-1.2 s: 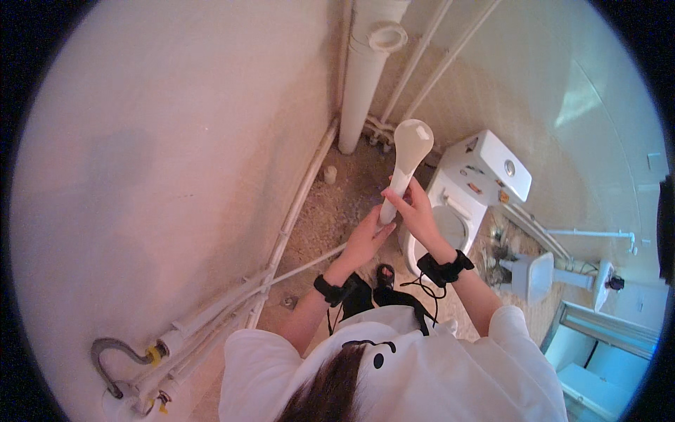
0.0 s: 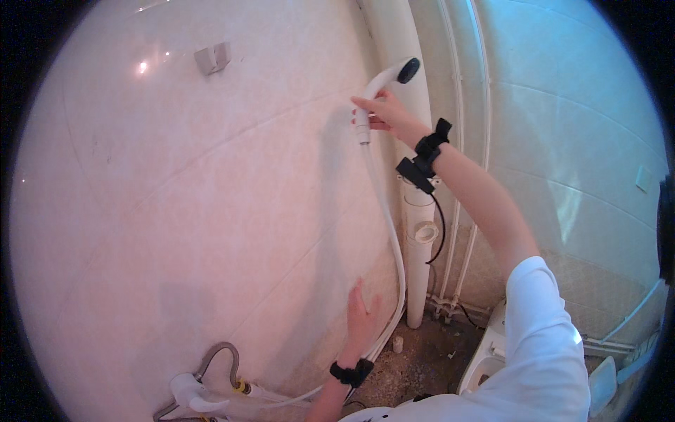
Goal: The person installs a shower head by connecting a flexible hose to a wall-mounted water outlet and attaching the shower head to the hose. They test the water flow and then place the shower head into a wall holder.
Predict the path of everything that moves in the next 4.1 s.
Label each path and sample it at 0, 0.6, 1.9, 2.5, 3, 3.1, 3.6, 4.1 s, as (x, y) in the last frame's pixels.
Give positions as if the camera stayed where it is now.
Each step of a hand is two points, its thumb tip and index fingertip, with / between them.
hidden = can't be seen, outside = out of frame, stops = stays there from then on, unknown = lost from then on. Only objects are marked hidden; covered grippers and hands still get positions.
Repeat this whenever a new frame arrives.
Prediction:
white shower head with black face: (380, 81) (368, 143) (318, 6) (322, 5) (315, 11) (317, 10) (280, 17) (280, 17)
white flexible shower hose: (400, 269) (375, 305) (347, 216) (346, 214) (349, 218) (349, 218) (322, 223) (304, 281)
left hand: (381, 296)/(363, 281) (352, 218)/(360, 220) (359, 239)/(342, 225) (354, 232)/(348, 225) (356, 239)/(350, 231) (355, 239)/(349, 231) (333, 244)/(319, 234) (424, 289)/(430, 285)
right hand: (358, 104)/(369, 101) (352, 166)/(349, 169) (302, 30)/(304, 29) (294, 42)/(297, 40) (286, 49)/(292, 49) (287, 48)/(292, 47) (318, 108)/(312, 107) (426, 337)/(426, 333)

